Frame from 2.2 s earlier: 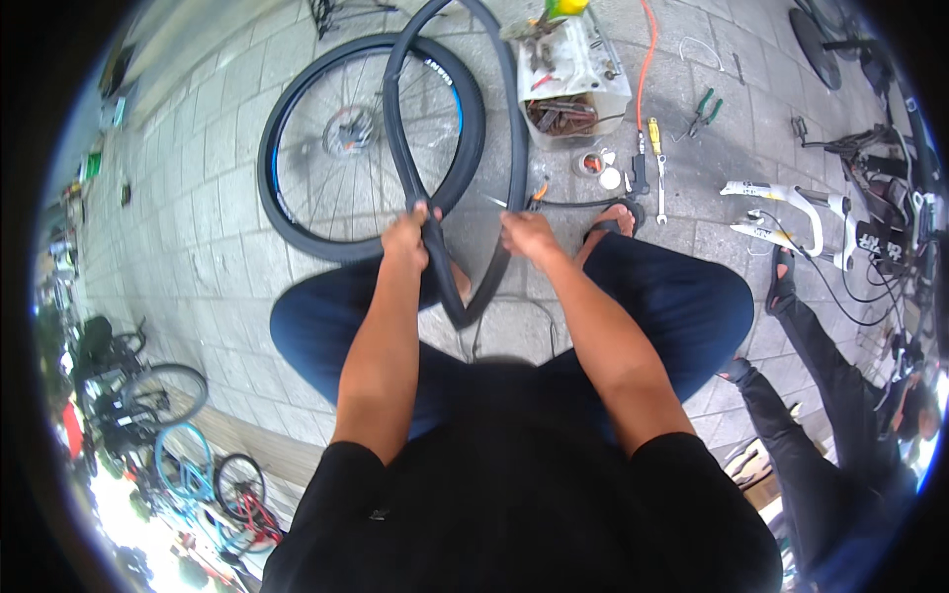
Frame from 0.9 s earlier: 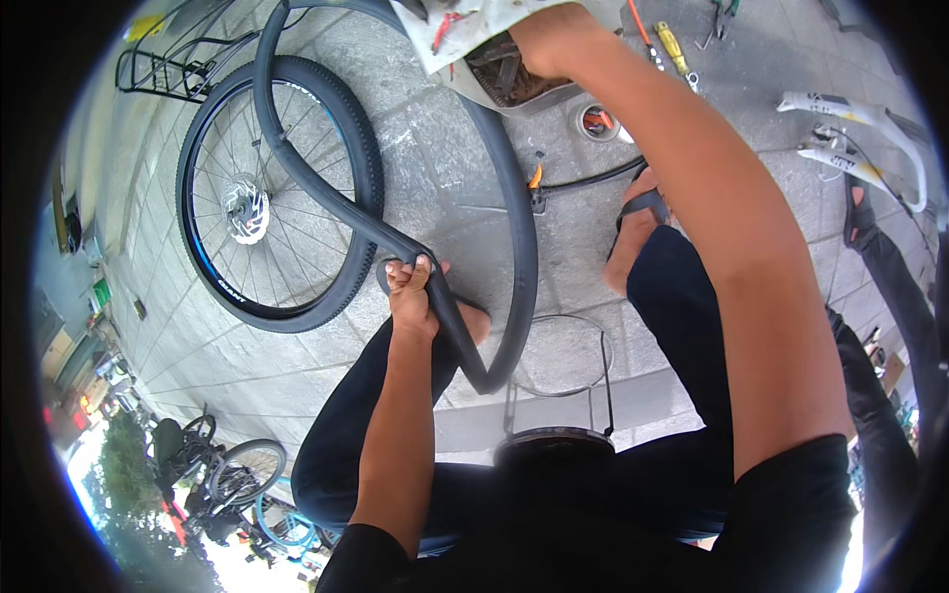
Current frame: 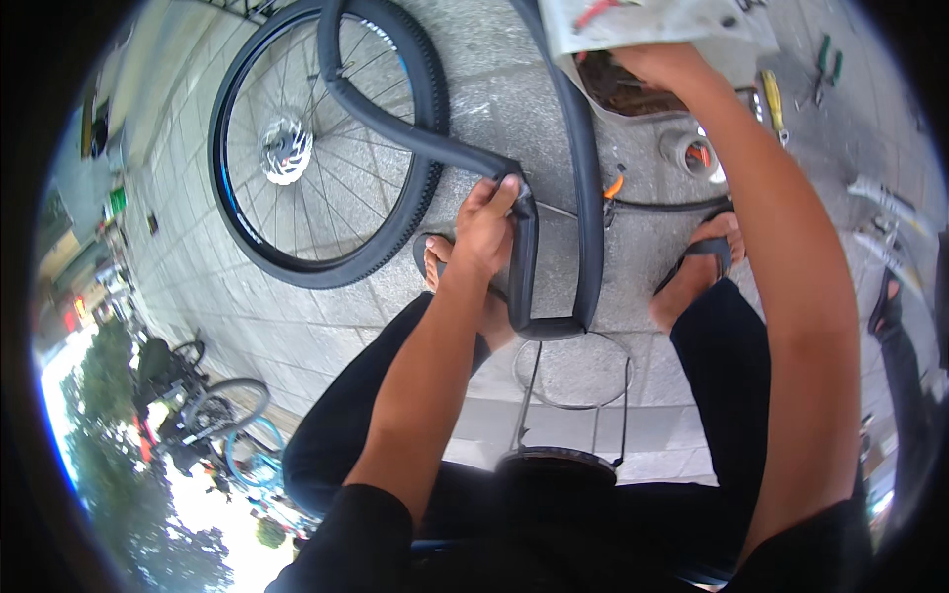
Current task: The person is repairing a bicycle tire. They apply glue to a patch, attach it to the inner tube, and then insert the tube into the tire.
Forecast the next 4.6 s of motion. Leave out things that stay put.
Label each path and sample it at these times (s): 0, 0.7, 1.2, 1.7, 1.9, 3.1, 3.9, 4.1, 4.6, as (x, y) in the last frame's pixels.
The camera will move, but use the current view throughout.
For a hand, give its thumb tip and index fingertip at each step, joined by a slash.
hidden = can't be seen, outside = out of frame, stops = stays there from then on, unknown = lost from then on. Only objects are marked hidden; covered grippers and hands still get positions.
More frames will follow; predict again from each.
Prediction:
black rubber inner tube: (509, 172) (533, 138) (522, 129) (519, 131) (516, 127) stops
small rusty metal tool: hidden (607, 179) (571, 183) (558, 203) (547, 165) (541, 144) (549, 159) (538, 146) (540, 155)
left hand: (509, 181)/(512, 177) (539, 145)/(537, 147) (525, 157)/(528, 142) (542, 176)/(521, 134) stops
right hand: (585, 45)/(597, 34) (588, 226)/(592, 221) (556, 192)/(562, 210) (571, 210)/(568, 211) (550, 173)/(548, 173) (548, 158)/(545, 158) (555, 162)/(553, 166) (547, 158)/(543, 159) (546, 161)/(544, 161)

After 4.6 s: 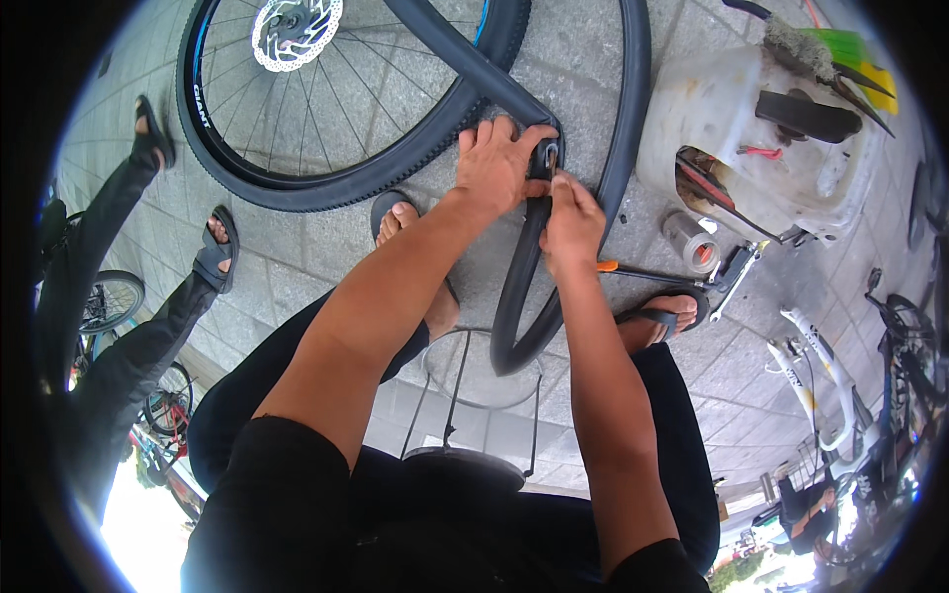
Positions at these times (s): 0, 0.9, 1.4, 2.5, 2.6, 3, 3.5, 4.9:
small rusty metal tool: (553, 168) (554, 157) (560, 155) (554, 169) (554, 175) (554, 158) (551, 167) (626, 200)
right hand: (558, 177)/(551, 173) (553, 174)/(547, 171) (562, 180)/(554, 179) (560, 177)/(555, 175) (559, 175)/(553, 172) (560, 171)/(554, 168) (557, 169)/(550, 169) (633, 213)/(626, 205)

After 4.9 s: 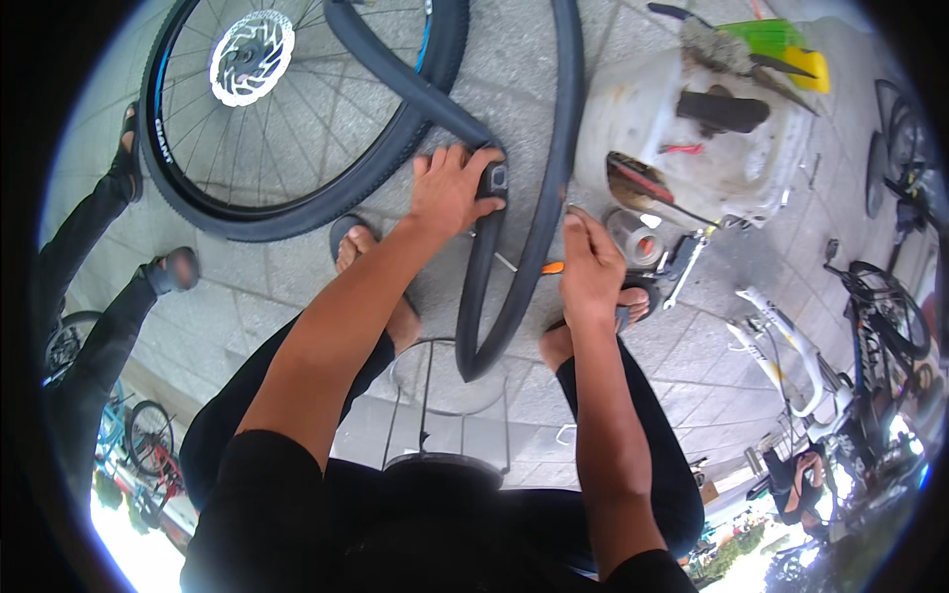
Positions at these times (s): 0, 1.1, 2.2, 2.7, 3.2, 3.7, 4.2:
black rubber inner tube: (489, 148) (499, 162) (495, 395) (476, 396) (472, 488) (476, 481) (467, 474)
small rusty metal tool: (566, 205) (643, 199) hidden hidden hidden hidden hidden
clear plastic patch film: hidden hidden (564, 486) (546, 535) (556, 526) (564, 548) (535, 546)
left hand: (496, 200)/(498, 153) (506, 211)/(495, 176) (518, 475)/(556, 338) (499, 474)/(530, 330) (497, 545)/(545, 416) (500, 542)/(547, 418) (496, 526)/(537, 431)
right hand: (574, 216)/(567, 209) (632, 204)/(650, 195) (616, 481)/(626, 489) (604, 535)/(616, 505) (603, 525)/(620, 501) (610, 532)/(635, 534) (576, 524)/(610, 546)

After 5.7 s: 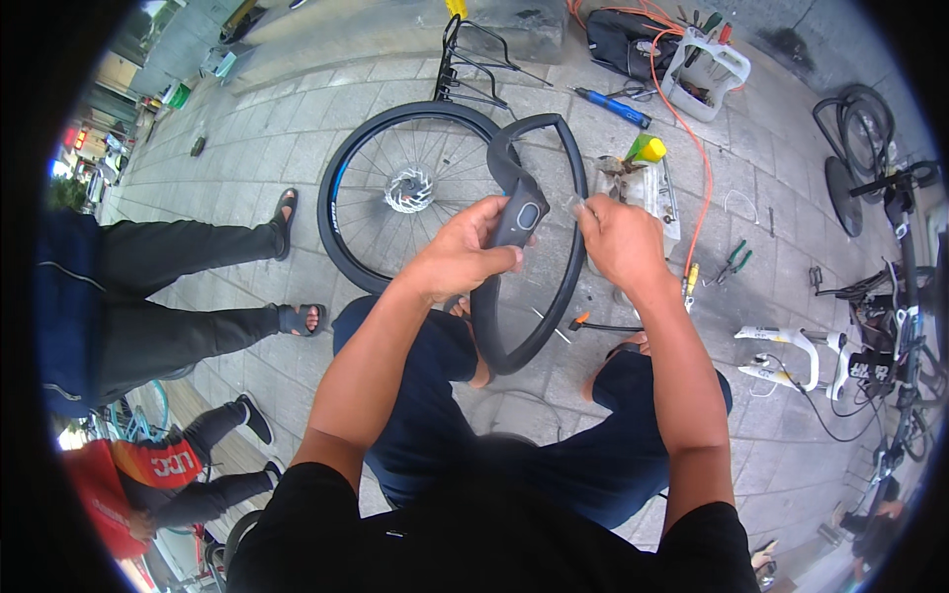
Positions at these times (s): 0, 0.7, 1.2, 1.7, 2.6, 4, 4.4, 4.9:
black rubber inner tube: (522, 216) (502, 214) (522, 221) (533, 244) (525, 213) (505, 226) (493, 231) (488, 236)
left hand: (521, 258)/(530, 214) (509, 219)/(511, 222) (534, 241)/(529, 246) (550, 258)/(550, 253) (525, 231)/(517, 251) (513, 248)/(511, 250) (512, 235)/(519, 232) (505, 246)/(511, 252)
right hand: (588, 218)/(583, 199) (549, 177)/(511, 217) (520, 154)/(539, 203) (526, 167)/(525, 210) (537, 143)/(539, 167) (546, 168)/(557, 202) (506, 206)/(504, 245) (499, 220)/(493, 247)

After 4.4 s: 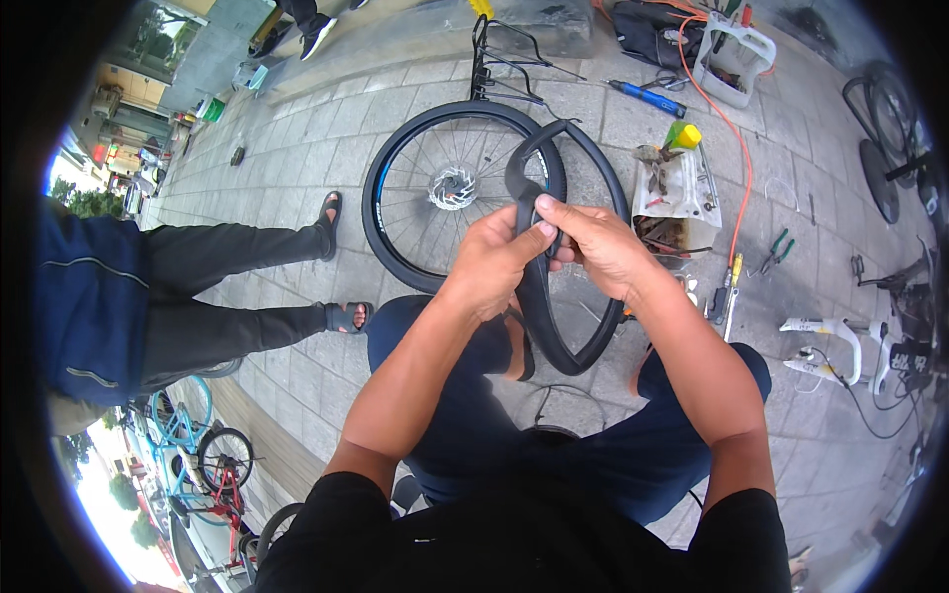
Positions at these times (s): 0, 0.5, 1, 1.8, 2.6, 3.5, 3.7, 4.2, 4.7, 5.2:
black rubber inner tube: (534, 219) (529, 225) (543, 205) (540, 227) (540, 255) (587, 286) (586, 315) (631, 323) (642, 303) (623, 259)
left hand: (552, 222)/(559, 220) (546, 234)/(553, 240) (571, 223)/(563, 237) (577, 276)/(560, 280) (570, 324)/(554, 316) (627, 364)/(605, 352) (627, 402)/(606, 388) (652, 436)/(636, 415) (633, 405)/(614, 387) (621, 384)/(603, 364)
right hand: (544, 193)/(545, 232) (539, 209)/(535, 236) (572, 195)/(553, 199) (591, 189)/(566, 207) (586, 211)/(556, 212) (605, 222)/(582, 253) (614, 258)/(598, 279) (673, 279)/(611, 305) (681, 256)/(637, 274) (640, 209)/(636, 279)

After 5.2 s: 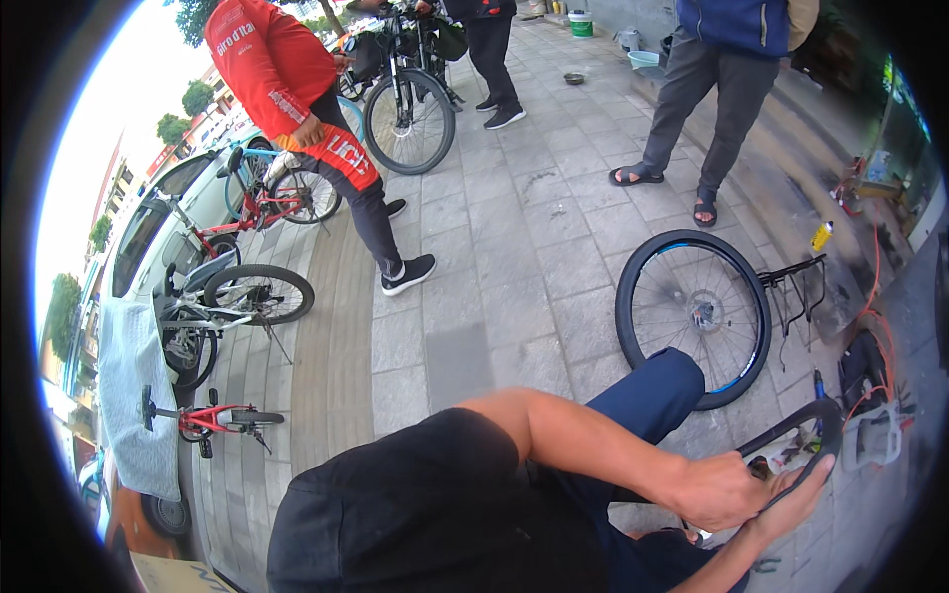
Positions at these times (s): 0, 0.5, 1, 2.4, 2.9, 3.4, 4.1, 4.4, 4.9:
black rubber inner tube: (808, 467) (781, 463) (778, 461) (817, 416) (810, 425) (810, 426) (821, 413) (815, 427) (816, 437)
left hand: (735, 522)/(741, 504) (717, 528)/(727, 511) (724, 517)/(729, 500) (783, 459)/(793, 436) (765, 484)/(768, 472) (782, 465)/(789, 443) (791, 452)/(795, 422) (707, 390)/(701, 356) (350, 256)/(358, 258)
right hand: (833, 455)/(800, 480) (800, 444)/(777, 473) (798, 434)/(780, 462) (856, 390)/(835, 388) (834, 404)/(814, 426) (839, 384)/(815, 385) (856, 365)/(839, 368) (862, 364)/(839, 364) (857, 378)/(832, 378)

